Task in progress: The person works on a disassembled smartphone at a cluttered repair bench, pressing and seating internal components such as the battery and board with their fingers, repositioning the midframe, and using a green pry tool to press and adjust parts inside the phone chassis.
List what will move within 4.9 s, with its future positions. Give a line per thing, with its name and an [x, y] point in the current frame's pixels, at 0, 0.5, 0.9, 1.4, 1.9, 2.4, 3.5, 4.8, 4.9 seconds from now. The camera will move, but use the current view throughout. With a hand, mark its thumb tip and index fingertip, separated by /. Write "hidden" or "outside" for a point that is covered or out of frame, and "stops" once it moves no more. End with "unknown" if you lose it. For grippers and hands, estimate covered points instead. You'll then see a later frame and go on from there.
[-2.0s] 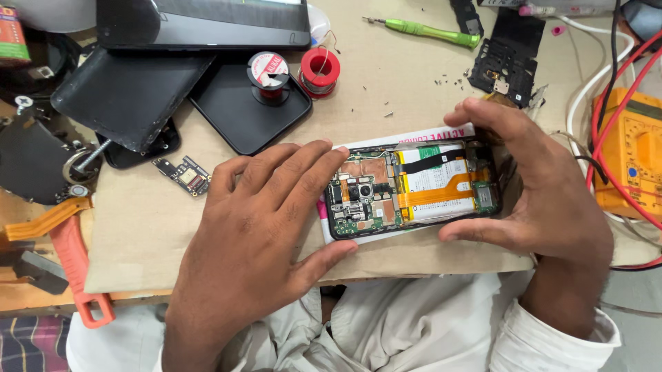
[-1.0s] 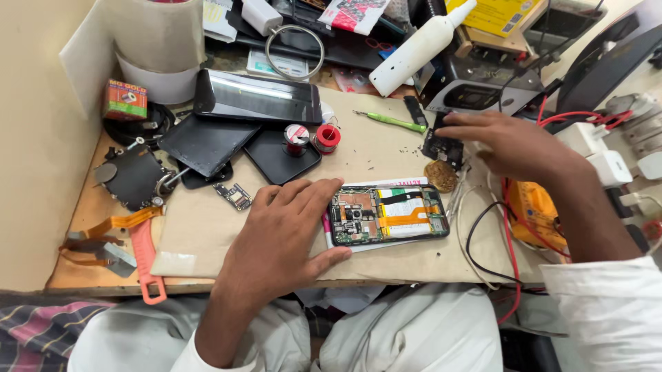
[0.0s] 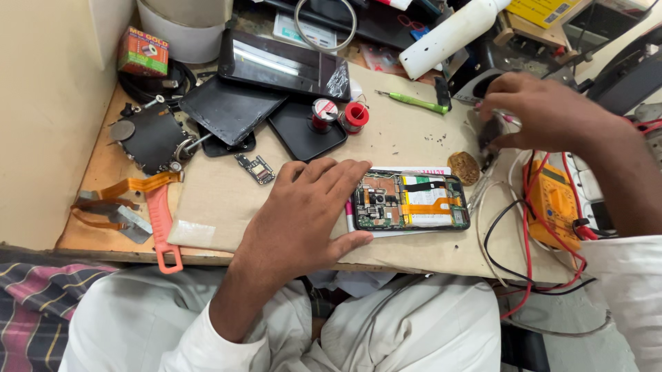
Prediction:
black plastic phone midframe cover: [492, 134] [526, 148] [440, 179] [399, 180] [400, 170] [400, 169] [405, 165] [398, 166] [398, 166]
left hand: [370, 242]/[364, 161] [374, 243]/[368, 167] [381, 247]/[367, 152] [378, 229]/[368, 158] [378, 226]/[365, 162] [378, 219]/[367, 161] [376, 214]/[373, 179] [366, 215]/[369, 195] [366, 215]/[370, 193]
right hand: [494, 148]/[484, 117] [529, 130]/[537, 114] [447, 160]/[445, 143] [397, 180]/[394, 169] [406, 224]/[394, 186] [404, 225]/[390, 184] [406, 221]/[391, 188] stops

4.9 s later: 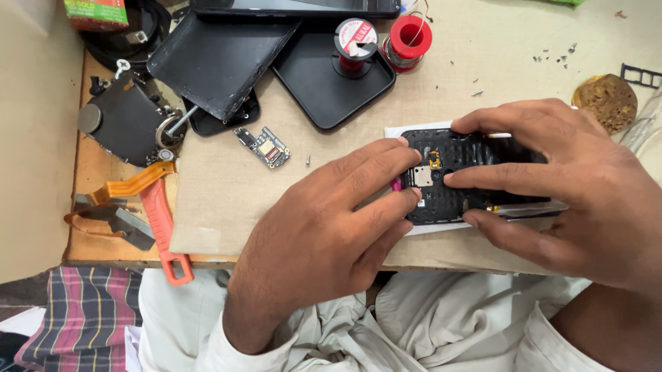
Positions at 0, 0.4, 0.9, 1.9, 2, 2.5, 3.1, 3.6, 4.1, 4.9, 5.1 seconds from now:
black plastic phone midframe cover: [461, 178] [462, 173] [461, 174] [466, 167] [465, 169] [467, 171] [466, 174] [479, 169] [475, 170] [470, 185] [465, 190]
left hand: [404, 229]/[410, 197] [414, 231]/[412, 197] [423, 223]/[408, 202] [435, 223]/[426, 134] [433, 221]/[426, 135] [429, 217]/[420, 165] [427, 228]/[446, 203] [431, 226]/[441, 202] [459, 237]/[460, 163] [433, 224]/[454, 182] [436, 228]/[456, 152]
right hand: [478, 221]/[453, 177] [463, 224]/[450, 166] [467, 222]/[459, 156] [467, 215]/[475, 154] [471, 218]/[471, 164] [472, 216]/[467, 171] [479, 215]/[472, 176] [481, 225]/[487, 148] [479, 215]/[481, 164] [488, 243]/[473, 219] [460, 238]/[462, 226]

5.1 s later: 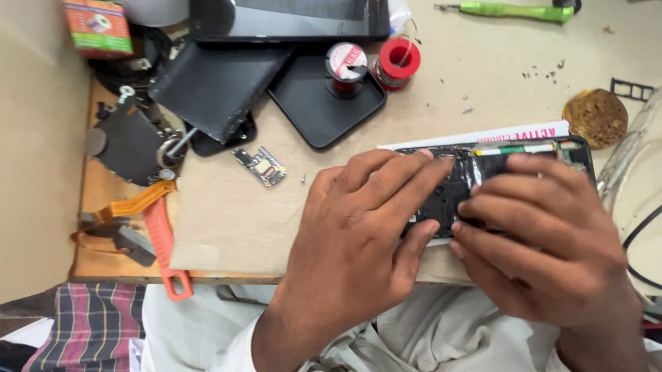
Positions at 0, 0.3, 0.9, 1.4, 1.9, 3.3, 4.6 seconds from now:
black plastic phone midframe cover: [457, 194] [453, 184] [439, 192] [441, 191] [460, 180] [472, 215] [463, 223]
left hand: [430, 231]/[445, 158] [431, 233]/[404, 94] [412, 241]/[382, 100] [412, 243]/[383, 109] [401, 242]/[389, 115] [425, 254]/[416, 240] [439, 273]/[445, 192]
right hand: [455, 241]/[456, 229] [448, 242]/[449, 222] [431, 260]/[422, 215] [427, 250]/[415, 206] [414, 250]/[410, 217] [490, 262]/[480, 244] [462, 275]/[447, 230]

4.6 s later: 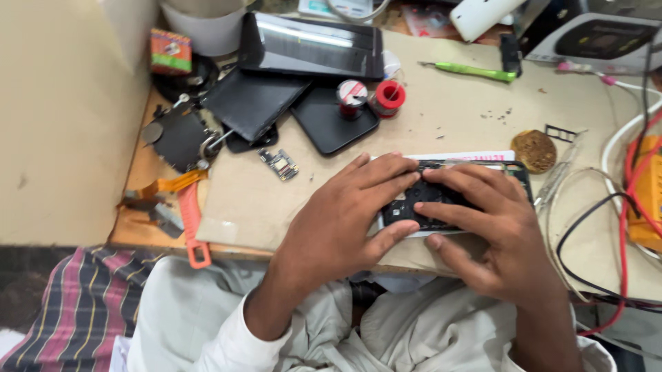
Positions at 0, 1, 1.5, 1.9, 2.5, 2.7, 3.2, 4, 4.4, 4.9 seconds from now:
black plastic phone midframe cover: [432, 198] [429, 196] [459, 173] [536, 155] [544, 165] [542, 167] [536, 168] [517, 125] [467, 116] [467, 116]
left hand: [415, 232]/[421, 174] [392, 227]/[400, 148] [387, 211]/[376, 134] [400, 218]/[391, 167] [418, 228]/[399, 173] [418, 232]/[391, 157] [436, 245]/[407, 160] [432, 236]/[404, 158] [430, 232]/[402, 159] [430, 231]/[406, 166]
right hand: [432, 242]/[422, 205] [420, 238]/[424, 167] [458, 212]/[482, 146] [605, 196]/[559, 146] [620, 187]/[547, 155] [609, 197]/[547, 157] [600, 210]/[544, 165] [494, 147]/[520, 120] [451, 185]/[435, 156] [444, 183]/[433, 159]

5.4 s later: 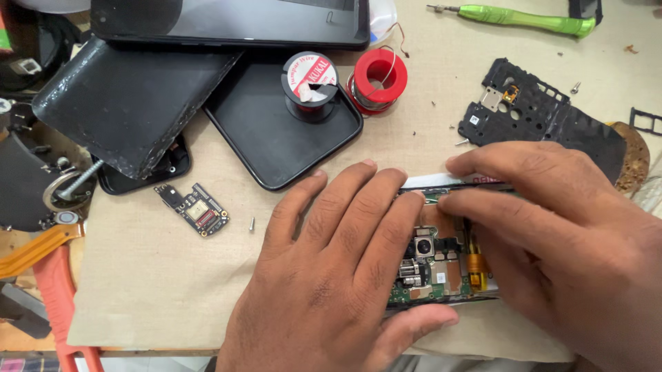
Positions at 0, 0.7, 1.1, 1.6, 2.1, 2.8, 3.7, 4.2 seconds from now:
left hand: [460, 326]/[405, 199] [457, 328]/[414, 202] [457, 326]/[412, 208] [452, 341]/[381, 190] [443, 347]/[392, 201] [446, 336]/[415, 207] [445, 343]/[406, 207] [444, 339]/[411, 206]
right hand: [472, 224]/[455, 195] [489, 232]/[450, 190] [488, 237]/[449, 193] [492, 211]/[452, 187] [481, 212]/[445, 183] [490, 217]/[453, 190] [498, 240]/[449, 191] [503, 248]/[453, 195]

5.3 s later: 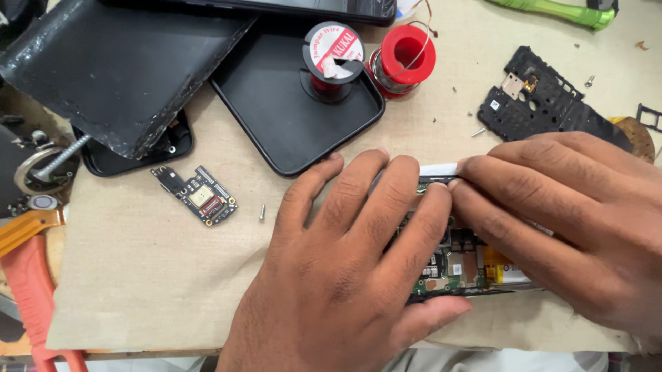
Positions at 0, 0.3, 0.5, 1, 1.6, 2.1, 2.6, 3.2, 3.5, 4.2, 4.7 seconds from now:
black plastic phone midframe cover: [548, 105] [548, 105] [548, 105] [548, 105] [548, 105] [558, 120] [554, 120] [558, 121] [567, 118] [537, 238] [483, 269]
left hand: [465, 324]/[438, 192] [468, 317]/[439, 192] [464, 315]/[444, 196] [465, 316]/[443, 200] [466, 316]/[446, 201] [471, 324]/[444, 200] [483, 321]/[451, 198] [480, 339]/[443, 183] [485, 344]/[437, 168] [441, 370]/[508, 227] [427, 327]/[449, 171]
right hand: [499, 258]/[461, 188] [505, 217]/[469, 173] [541, 169]/[536, 98] [524, 228]/[479, 187] [546, 208]/[508, 159] [573, 179]/[592, 109] [581, 175]/[578, 127] [523, 164]/[559, 79] [547, 152]/[563, 87] [597, 179]/[553, 167] [483, 227]/[481, 182]

